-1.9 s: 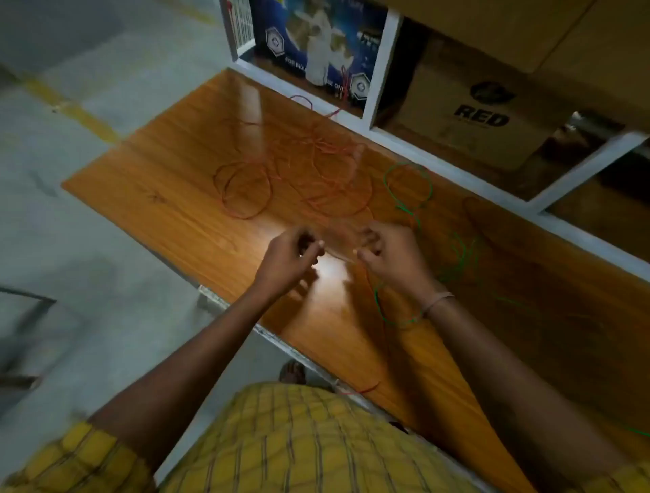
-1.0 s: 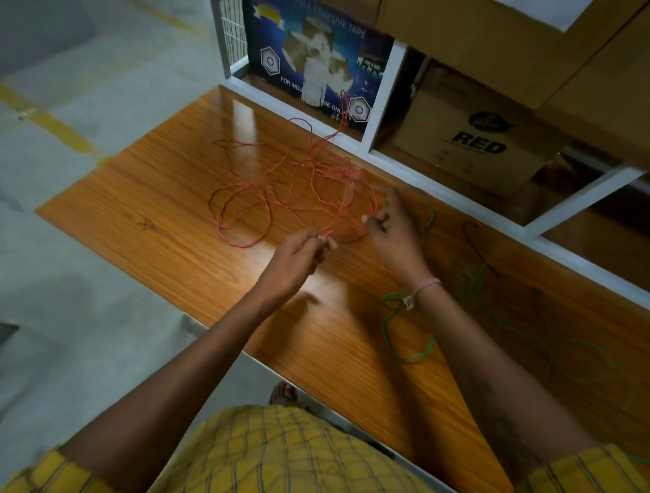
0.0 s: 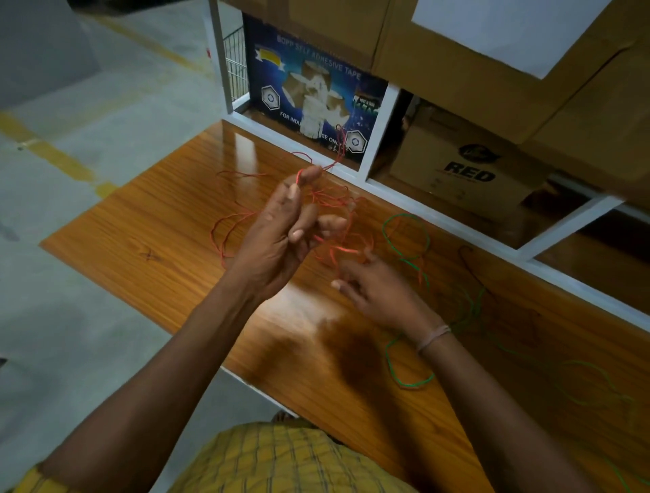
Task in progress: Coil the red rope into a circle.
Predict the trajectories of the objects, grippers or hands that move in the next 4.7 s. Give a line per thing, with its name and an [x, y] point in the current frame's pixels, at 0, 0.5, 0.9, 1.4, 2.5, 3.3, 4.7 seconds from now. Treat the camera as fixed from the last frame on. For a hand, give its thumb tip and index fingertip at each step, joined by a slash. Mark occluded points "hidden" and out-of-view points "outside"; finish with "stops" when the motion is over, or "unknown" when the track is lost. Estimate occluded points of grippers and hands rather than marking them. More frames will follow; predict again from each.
red rope: [320, 219] [327, 238] [337, 243] [318, 237] [329, 264] [321, 270] [318, 275]
left hand: [301, 190]/[324, 175] [333, 235]/[342, 207] [330, 235]/[363, 241] [299, 180]/[319, 154] [305, 205]/[351, 201] [322, 218]/[328, 193] [314, 206]/[320, 183]
right hand: [337, 284]/[341, 285] [366, 290]/[369, 287] [382, 200]/[383, 203] [334, 275]/[337, 285] [368, 203]/[363, 224] [376, 316]/[359, 286] [370, 299]/[379, 301]

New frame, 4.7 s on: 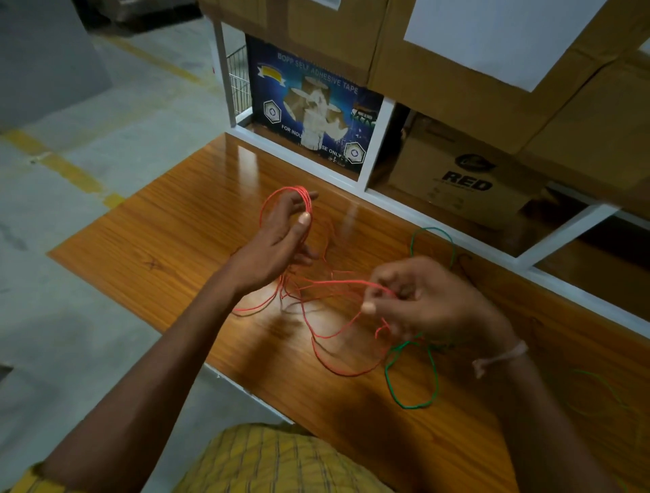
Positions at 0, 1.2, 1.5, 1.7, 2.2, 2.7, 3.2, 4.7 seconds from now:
red rope: [313, 283] [321, 272] [322, 283] [326, 296] [332, 295] [321, 268] [317, 261] [323, 249]
left hand: [309, 215]/[316, 194] [320, 208]/[330, 177] [337, 242]/[344, 206] [338, 266]/[355, 245] [337, 276]/[369, 275] [317, 214]/[363, 209] [314, 186]/[322, 171] [325, 192]/[331, 172]
right hand: [364, 306]/[372, 308] [332, 325]/[336, 337] [354, 309]/[358, 336] [386, 279]/[385, 299] [395, 224]/[391, 237] [364, 259]/[344, 277] [356, 343]/[338, 327] [357, 351]/[336, 339]

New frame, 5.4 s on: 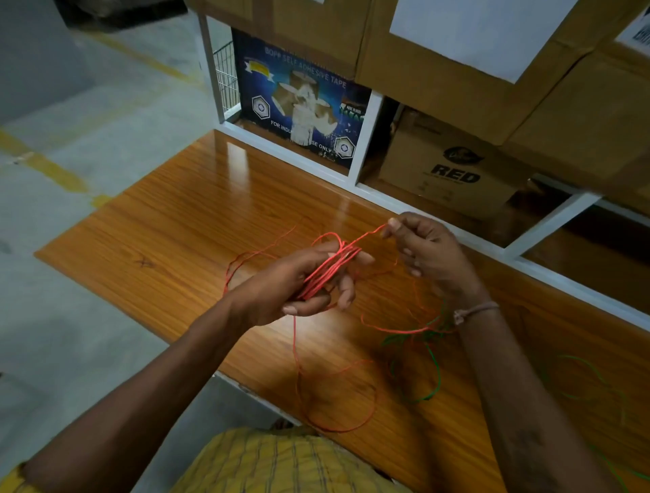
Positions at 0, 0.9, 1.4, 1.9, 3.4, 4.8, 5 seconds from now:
red rope: [327, 276] [318, 270] [323, 286] [314, 229] [323, 231] [313, 228] [320, 226]
left hand: [336, 257]/[367, 263] [329, 222]/[330, 212] [332, 273]/[361, 287] [317, 194]/[354, 188] [329, 198]/[363, 190] [315, 197]/[354, 191] [315, 195]/[330, 182]
right hand: [393, 221]/[384, 237] [362, 317]/[352, 313] [388, 250]/[382, 253] [348, 290]/[352, 292] [341, 278]/[337, 295] [331, 282]/[330, 299] [320, 324]/[312, 311]

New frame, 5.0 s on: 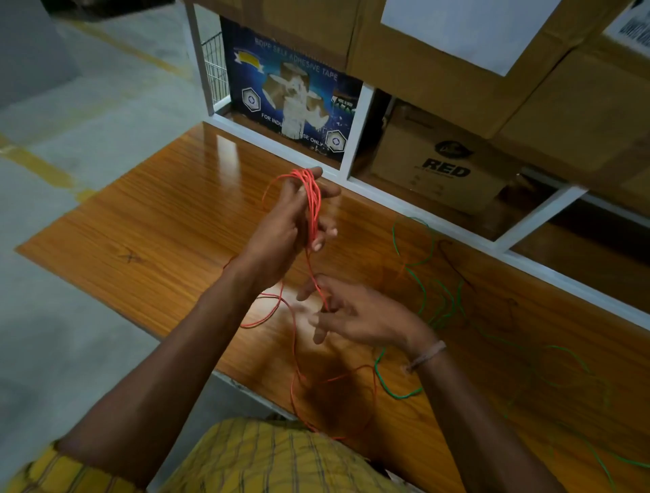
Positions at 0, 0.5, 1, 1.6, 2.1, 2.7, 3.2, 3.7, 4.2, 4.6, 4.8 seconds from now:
red rope: [311, 219] [283, 215] [279, 228] [320, 261] [293, 204] [325, 260] [312, 219] [316, 244] [322, 257] [307, 212] [306, 206]
left hand: [306, 187]/[321, 174] [287, 194]/[286, 174] [286, 207]/[282, 200] [329, 243]/[365, 240] [293, 176]/[299, 154] [337, 241]/[369, 249] [312, 188]/[327, 189] [320, 232]/[325, 230] [332, 243]/[371, 247] [306, 191]/[332, 188] [302, 183]/[313, 176]
right hand: [312, 317]/[303, 304] [343, 297]/[345, 293] [362, 286]/[358, 285] [359, 230]/[351, 232] [318, 330]/[308, 324] [384, 215]/[377, 232] [316, 314]/[314, 316] [403, 265]/[390, 271] [364, 231]/[357, 246] [317, 300]/[308, 295] [322, 328]/[315, 304]

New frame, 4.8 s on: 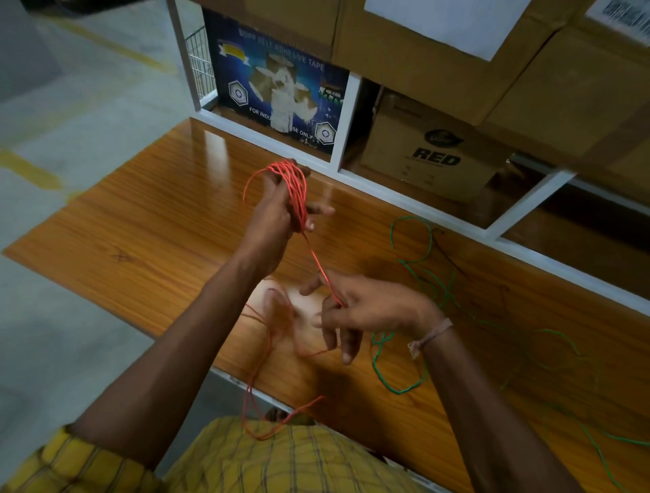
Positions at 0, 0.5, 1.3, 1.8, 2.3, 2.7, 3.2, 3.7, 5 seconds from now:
red rope: [295, 198] [300, 229] [287, 185] [289, 208] [317, 241] [320, 243] [321, 232] [297, 209] [313, 236]
left hand: [290, 175]/[301, 167] [300, 227]/[308, 220] [287, 169]/[318, 159] [295, 200]/[295, 195] [320, 232]/[342, 223] [320, 233]/[351, 224] [317, 218]/[348, 212] [267, 173]/[326, 196] [321, 235]/[325, 250]
right hand: [315, 320]/[307, 296] [390, 239]/[372, 242] [312, 276]/[300, 299] [326, 291]/[313, 292] [368, 200]/[367, 211] [357, 212]/[354, 223] [348, 229]/[340, 236] [334, 248]/[321, 254] [350, 215]/[350, 223]

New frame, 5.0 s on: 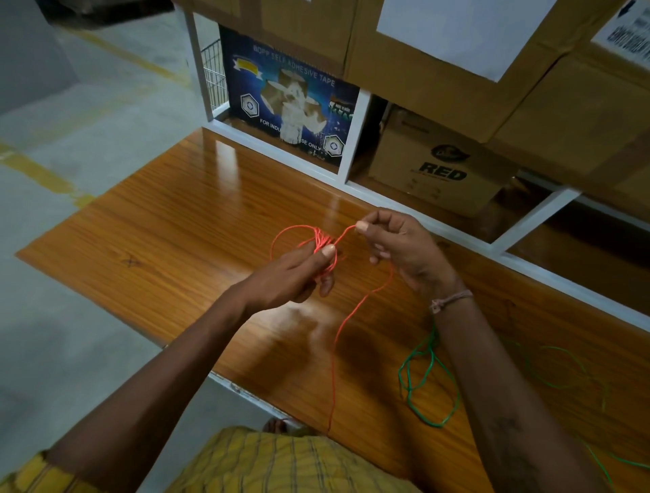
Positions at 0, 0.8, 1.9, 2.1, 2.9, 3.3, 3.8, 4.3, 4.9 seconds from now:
red rope: [322, 247] [307, 220] [330, 258] [329, 243] [285, 215] [319, 262] [307, 210] [315, 217] [333, 234]
left hand: [330, 247]/[332, 261] [289, 188]/[337, 215] [312, 204]/[369, 267] [292, 184]/[374, 254] [306, 210]/[323, 239] [310, 224]/[337, 285] [253, 173]/[339, 203] [296, 189]/[350, 217] [316, 192]/[353, 262]
right hand: [358, 227]/[358, 235] [329, 273]/[313, 297] [363, 224]/[367, 227] [356, 237]/[349, 245] [345, 270]/[348, 281] [382, 208]/[382, 211] [337, 283]/[325, 273] [335, 257]/[342, 262] [348, 238]/[357, 238]

